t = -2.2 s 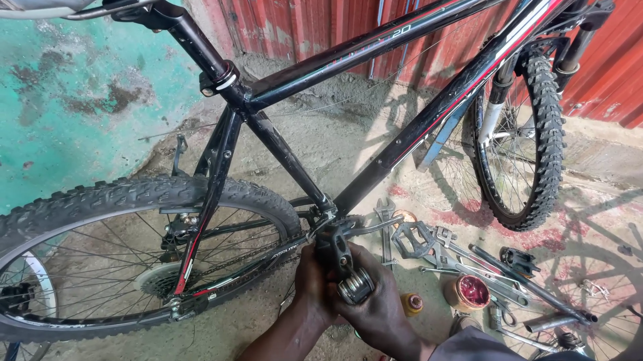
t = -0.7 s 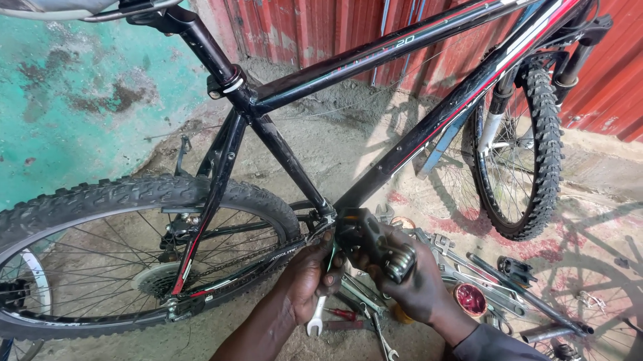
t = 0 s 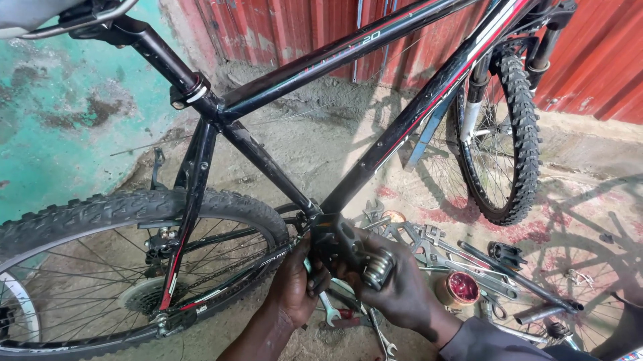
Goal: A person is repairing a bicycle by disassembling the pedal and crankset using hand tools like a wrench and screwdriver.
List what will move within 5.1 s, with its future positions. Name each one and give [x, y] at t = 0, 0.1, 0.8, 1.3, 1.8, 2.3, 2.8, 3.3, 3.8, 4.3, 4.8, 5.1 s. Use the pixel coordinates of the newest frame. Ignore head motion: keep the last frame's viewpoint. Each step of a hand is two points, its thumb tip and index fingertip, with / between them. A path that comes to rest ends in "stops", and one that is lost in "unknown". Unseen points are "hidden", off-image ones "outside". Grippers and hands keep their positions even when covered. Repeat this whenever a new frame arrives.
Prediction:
black bicycle pedal: [336, 243] [335, 244] [334, 245] [333, 251] [343, 234] [332, 248] [339, 237] [366, 219] [365, 221] [359, 224] [342, 238] [343, 238]
folding hex key multi-tool: [378, 270] [376, 272] [371, 276] [368, 282] [384, 253] [369, 274] [378, 263] [412, 231] [411, 230] [405, 237] [392, 257] [391, 263]
small silver open-end wrench: [328, 305] [327, 306] [330, 308] [329, 309] [342, 304] [332, 310] [341, 308] hidden hidden hidden [333, 315] [341, 306]
left hand: [310, 233]/[317, 253] [308, 233]/[315, 254] [313, 235]/[323, 253] [312, 234]/[321, 256] [313, 237]/[332, 240] [305, 231]/[335, 241] [319, 248]/[326, 242] [326, 242]/[329, 245] [324, 236]/[328, 237] [313, 233]/[322, 240] [316, 234]/[315, 264] [314, 235]/[328, 238]
right hand: [346, 277]/[334, 236] [347, 279]/[333, 236] [350, 283]/[328, 244] [339, 295]/[327, 246] [349, 262]/[344, 240] [345, 290]/[330, 246] [353, 274]/[343, 236] [395, 227]/[388, 230] [395, 227]/[388, 228] [387, 235]/[374, 238] [359, 271]/[348, 227] [361, 276]/[346, 231]

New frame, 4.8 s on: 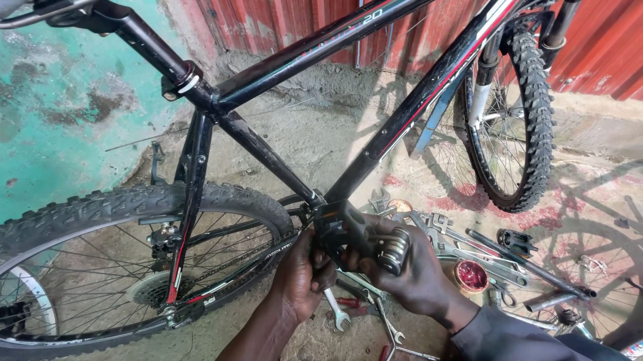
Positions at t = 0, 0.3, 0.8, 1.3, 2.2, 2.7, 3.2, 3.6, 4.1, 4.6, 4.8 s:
black bicycle pedal: [343, 231] [343, 231] [337, 244] [338, 244] [339, 244] [339, 243] [335, 243] [339, 241] [341, 240] [345, 238] [348, 229]
folding hex key multi-tool: [394, 250] [392, 256] [381, 277] [380, 275] [378, 275] [378, 271] [372, 277] [373, 272] [375, 271] [382, 268] [396, 253]
small silver open-end wrench: [336, 308] [344, 300] [341, 304] [339, 304] [346, 307] [344, 305] [338, 301] [341, 307] [347, 306] [350, 303] [339, 303]
left hand: [317, 226]/[316, 257] [314, 228]/[329, 231] [319, 230]/[320, 252] [319, 232]/[329, 251] [322, 233]/[328, 252] [323, 235]/[332, 242] [315, 230]/[331, 247] [319, 230]/[340, 227] [318, 233]/[339, 233] [319, 230]/[339, 234] [309, 225]/[334, 249]
right hand: [360, 265]/[348, 220] [362, 271]/[345, 224] [358, 286]/[334, 246] [358, 287]/[334, 237] [358, 290]/[337, 232] [351, 289]/[336, 234] [342, 313]/[331, 251] [340, 286]/[331, 256] [347, 282]/[331, 247] [351, 280]/[337, 247] [359, 271]/[342, 237]

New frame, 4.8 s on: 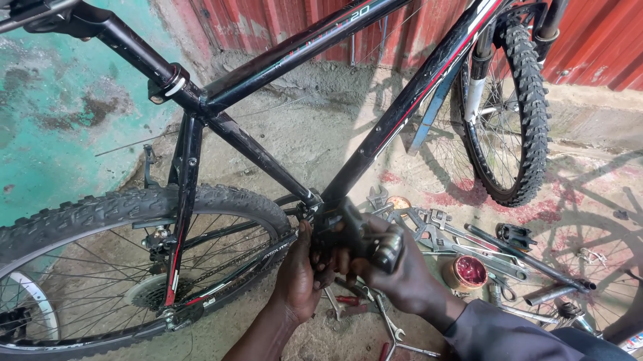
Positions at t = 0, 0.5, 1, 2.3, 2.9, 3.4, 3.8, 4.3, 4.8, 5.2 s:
black bicycle pedal: [341, 228] [362, 213] [352, 217] [350, 219] [343, 221] [343, 221] [341, 216] [352, 216] [352, 221] [343, 225]
folding hex key multi-tool: [387, 250] [414, 225] [403, 232] [405, 232] [395, 230] [389, 231] [391, 221] [397, 220] [400, 229] [382, 234]
small silver open-end wrench: [334, 301] hidden hidden [322, 302] [325, 300] [320, 301] hidden hidden hidden hidden
left hand: [302, 224]/[328, 248] [322, 237]/[327, 231] [313, 233]/[322, 276] [312, 225]/[330, 247] [311, 225]/[323, 248] [316, 233]/[328, 244] [302, 222]/[312, 239] [318, 236]/[313, 223] [310, 232]/[332, 229] [309, 227]/[325, 239]
right hand: [349, 269]/[333, 236] [393, 223]/[384, 232] [380, 237]/[356, 211] [373, 246]/[348, 220] [358, 248]/[333, 224] [357, 246]/[336, 234] [370, 231]/[359, 244] [378, 218]/[358, 202] [379, 232]/[366, 241] [363, 241]/[350, 244]

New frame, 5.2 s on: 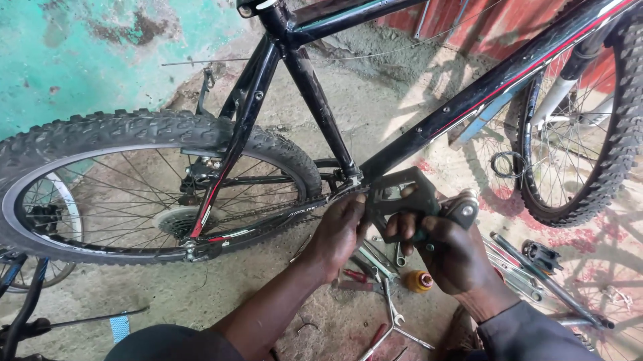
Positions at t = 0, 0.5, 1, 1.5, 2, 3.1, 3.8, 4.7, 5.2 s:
black bicycle pedal: [402, 204] [414, 192] [404, 200] [404, 203] [410, 202] [404, 205] [392, 219] [414, 202] [427, 203]
folding hex key multi-tool: [450, 223] [465, 215] [455, 226] [458, 232] [461, 223] [457, 227] [438, 254] [468, 228] [487, 228]
small silver open-end wrench: hidden hidden hidden [365, 272] hidden hidden [378, 279] hidden hidden
left hand: [361, 196]/[375, 213] [367, 194]/[375, 199] [360, 189]/[369, 212] [359, 196]/[374, 222] [366, 204]/[372, 206] [358, 201]/[367, 227] [361, 203]/[384, 213] [368, 210]/[385, 215] [376, 213]/[382, 211]
right hand: [428, 225]/[408, 224] [443, 208]/[423, 207] [424, 224]/[407, 200] [427, 231]/[405, 213] [436, 218]/[418, 229] [433, 220]/[413, 231] [396, 259]/[388, 237] [439, 231]/[419, 244] [465, 221]/[438, 190]

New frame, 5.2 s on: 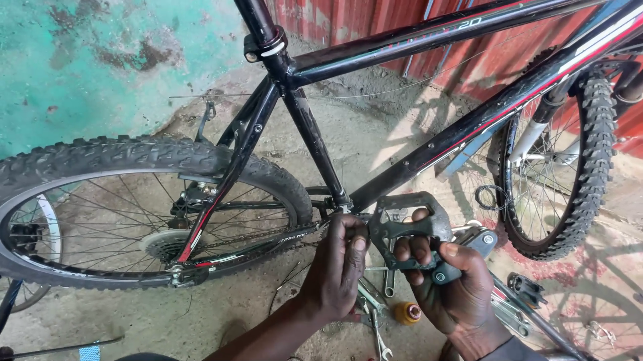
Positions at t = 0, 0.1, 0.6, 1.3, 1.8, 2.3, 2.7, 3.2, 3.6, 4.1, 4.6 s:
black bicycle pedal: [409, 231] [413, 230] [409, 232] [357, 254] [353, 257] [355, 260] [352, 262] [352, 263] [352, 260] [326, 277] [316, 277]
folding hex key multi-tool: [465, 256] [469, 255] [466, 257] [389, 283] [375, 288] [380, 285] [392, 282] [405, 282] [397, 281] [375, 335] hidden
small silver open-end wrench: hidden hidden hidden [359, 319] [355, 326] [351, 319] [354, 322] [353, 316] [352, 313] [327, 331] [310, 329]
left hand: [361, 239]/[367, 237] [363, 240]/[370, 235] [366, 241]/[368, 238] [327, 232]/[362, 246] [324, 233]/[361, 257] [326, 230]/[363, 251] [323, 231]/[360, 244] [322, 231]/[357, 244] [320, 228]/[355, 237] [305, 245]/[332, 264] [293, 252]/[320, 273]
right hand: [445, 248]/[420, 218] [447, 247]/[422, 219] [441, 251]/[417, 221] [354, 299]/[348, 264] [344, 293]/[371, 273] [350, 293]/[373, 269] [368, 285]/[382, 265] [388, 273]/[389, 271] [372, 271]/[375, 265] [363, 302]/[359, 307] outside

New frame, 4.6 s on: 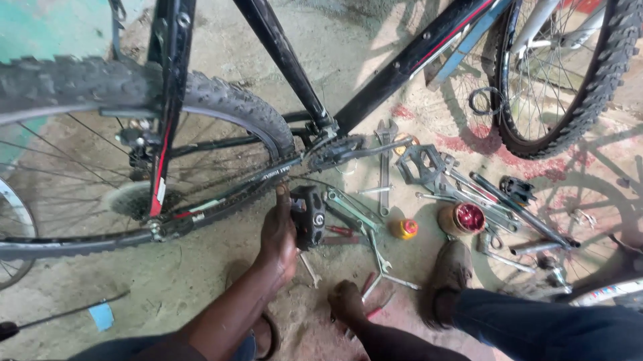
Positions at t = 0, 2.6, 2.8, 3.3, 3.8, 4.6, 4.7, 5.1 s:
black bicycle pedal: [308, 216] [329, 236] [342, 223] [318, 220] [346, 214] [358, 197] stops
small silver open-end wrench: [309, 269] hidden [338, 253] hidden hidden hidden hidden hidden
small round tan tin: [406, 144] [387, 173] [368, 197] [372, 190] stops
left hand: [278, 193]/[313, 210] [322, 230]/[320, 216] [327, 196]/[349, 214] [314, 214]/[323, 218] [327, 208]/[341, 209] [355, 202]/[349, 197] stops
right hand: [333, 295]/[337, 292] [386, 194]/[386, 186] [369, 223]/[369, 217] [357, 223]/[354, 228] [377, 202]/[372, 202] [383, 191]/[382, 192] [384, 188]/[383, 189] [393, 185]/[392, 187]

